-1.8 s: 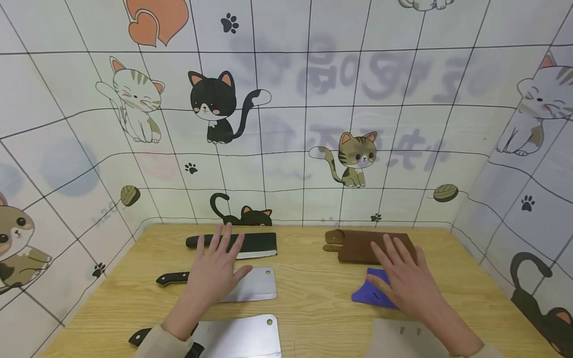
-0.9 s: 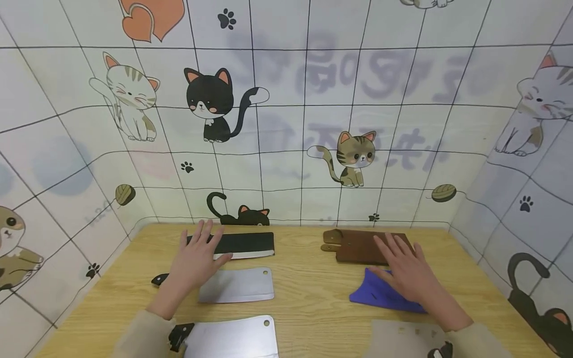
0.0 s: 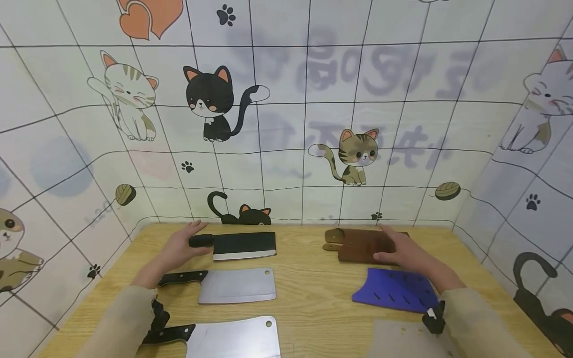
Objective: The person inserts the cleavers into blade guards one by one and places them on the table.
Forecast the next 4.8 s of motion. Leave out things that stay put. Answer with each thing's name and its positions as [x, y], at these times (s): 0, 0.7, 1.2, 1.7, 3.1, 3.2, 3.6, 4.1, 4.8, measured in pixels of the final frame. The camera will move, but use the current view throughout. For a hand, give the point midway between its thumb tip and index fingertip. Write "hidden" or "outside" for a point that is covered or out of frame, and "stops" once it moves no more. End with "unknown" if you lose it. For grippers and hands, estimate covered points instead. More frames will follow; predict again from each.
black-bladed cleaver: [235, 244] [235, 244] [236, 243] [237, 241] [236, 240] [236, 240] [239, 239] [252, 234] [269, 236]
brown leather blade sheath: [369, 246] [369, 246] [368, 245] [369, 245] [370, 246] [370, 246] [369, 244] [366, 244] [357, 244]
left hand: [212, 237] [209, 238] [212, 240] [210, 239] [209, 239] [208, 238] [212, 237] [225, 231] [241, 231]
right hand: [379, 242] [370, 242] [367, 245] [370, 247] [376, 251] [376, 250] [376, 248] [370, 246] [359, 246]

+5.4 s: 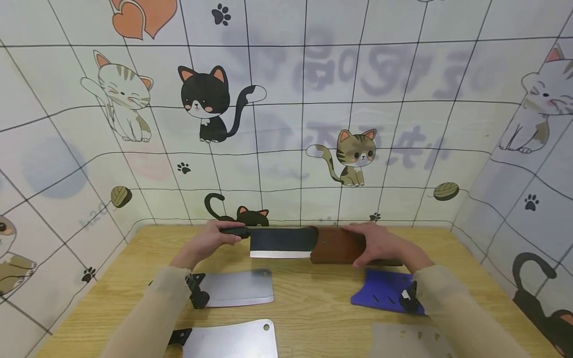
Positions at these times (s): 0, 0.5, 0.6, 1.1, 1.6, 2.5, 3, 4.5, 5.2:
black-bladed cleaver: [272, 241] [277, 242] [279, 242] [285, 242] [289, 238] [284, 234] [282, 236] [276, 239] [276, 239]
brown leather blade sheath: [349, 246] [343, 245] [342, 245] [336, 246] [328, 243] [322, 244] [319, 246] stops
left hand: [246, 234] [251, 235] [253, 235] [264, 235] [277, 233] [284, 233] [287, 235] [239, 238] [196, 262]
right hand: [351, 246] [346, 245] [345, 245] [338, 246] [333, 243] [325, 245] [321, 247] [362, 260] [390, 287]

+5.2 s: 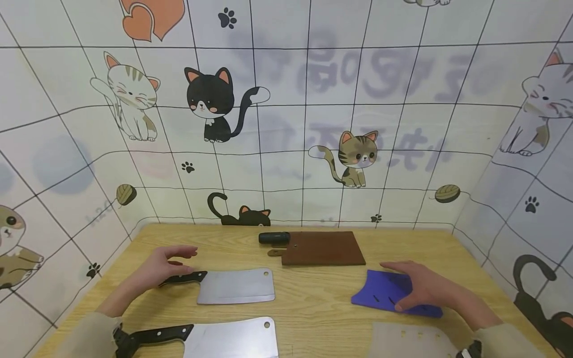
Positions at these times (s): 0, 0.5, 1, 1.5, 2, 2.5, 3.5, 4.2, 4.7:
smaller steel cleaver with black handle: [224, 285] [224, 285] [223, 286] [232, 288] [240, 284] [255, 269] [272, 256] stops
blue plastic blade guard: [393, 292] [393, 292] [388, 292] [387, 288] [381, 285] [367, 282] [351, 279] stops
left hand: [199, 260] [189, 277] [186, 282] [194, 281] [200, 275] [213, 263] [229, 255] stops
right hand: [391, 287] [396, 295] [396, 294] [397, 291] [389, 286] [374, 283] [357, 283] stops

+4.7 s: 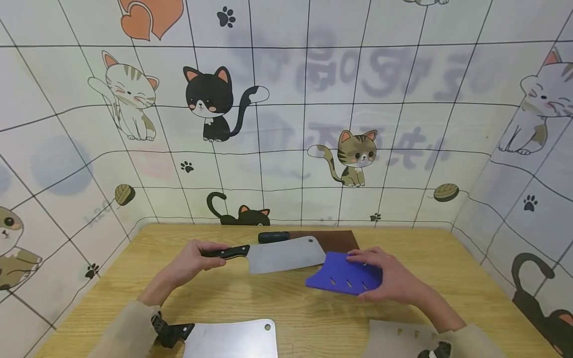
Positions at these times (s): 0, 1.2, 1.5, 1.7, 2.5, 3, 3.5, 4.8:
smaller steel cleaver with black handle: [272, 257] [270, 272] [275, 262] [276, 262] [275, 276] [278, 272] [279, 278] [284, 278]
blue plastic blade guard: [353, 274] [357, 281] [356, 270] [356, 270] [356, 283] [351, 275] [350, 281] [344, 285]
left hand: [231, 257] [230, 262] [234, 257] [235, 258] [237, 263] [239, 262] [240, 268] [246, 265]
right hand: [356, 278] [362, 283] [359, 274] [359, 272] [360, 285] [355, 280] [354, 284] [348, 287]

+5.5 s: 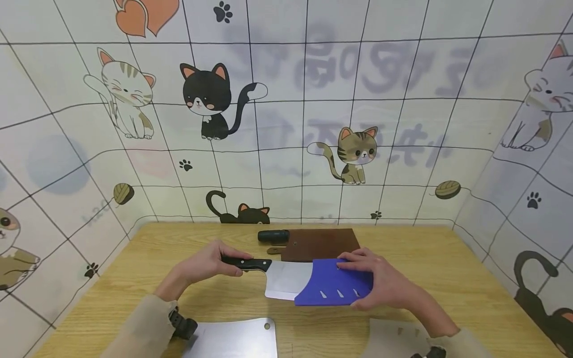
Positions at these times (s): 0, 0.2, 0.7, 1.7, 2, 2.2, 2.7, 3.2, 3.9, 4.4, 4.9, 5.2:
smaller steel cleaver with black handle: [289, 278] [291, 276] [291, 278] [295, 272] [298, 275] stops
translucent white blade guard: [399, 339] [399, 339] [399, 339] [399, 339] [399, 339] [399, 339] [399, 339] [399, 339] [399, 339] [399, 339] [399, 339] [407, 353]
left hand: [252, 267] [255, 266] [260, 270] [274, 271] [271, 276] [269, 277] [269, 277] [269, 278] [259, 272] [213, 300] [181, 327] [179, 336]
right hand: [346, 286] [347, 283] [341, 287] [336, 284] [337, 288] [340, 289] [338, 288] [337, 290] [347, 290] [392, 318] [400, 339] [400, 342]

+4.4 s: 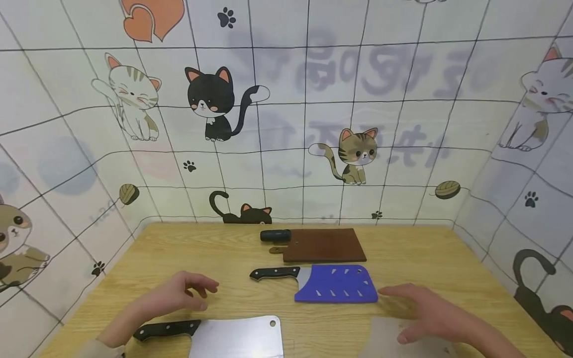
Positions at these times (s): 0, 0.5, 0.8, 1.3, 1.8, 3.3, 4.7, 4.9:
large steel cleaver with black handle: [225, 337] [225, 337] [225, 338] [224, 339] [249, 305] [271, 281] [272, 309] [272, 306]
translucent white blade guard: [404, 342] [404, 342] [402, 340] [405, 343] [391, 329] [359, 303] [354, 320] [353, 312]
left hand: [217, 297] [186, 324] [184, 332] [184, 326] [202, 302] [224, 283] [227, 288] [229, 288]
right hand: [392, 316] [400, 336] [400, 339] [401, 342] [388, 325] [365, 301] [358, 322] [356, 315]

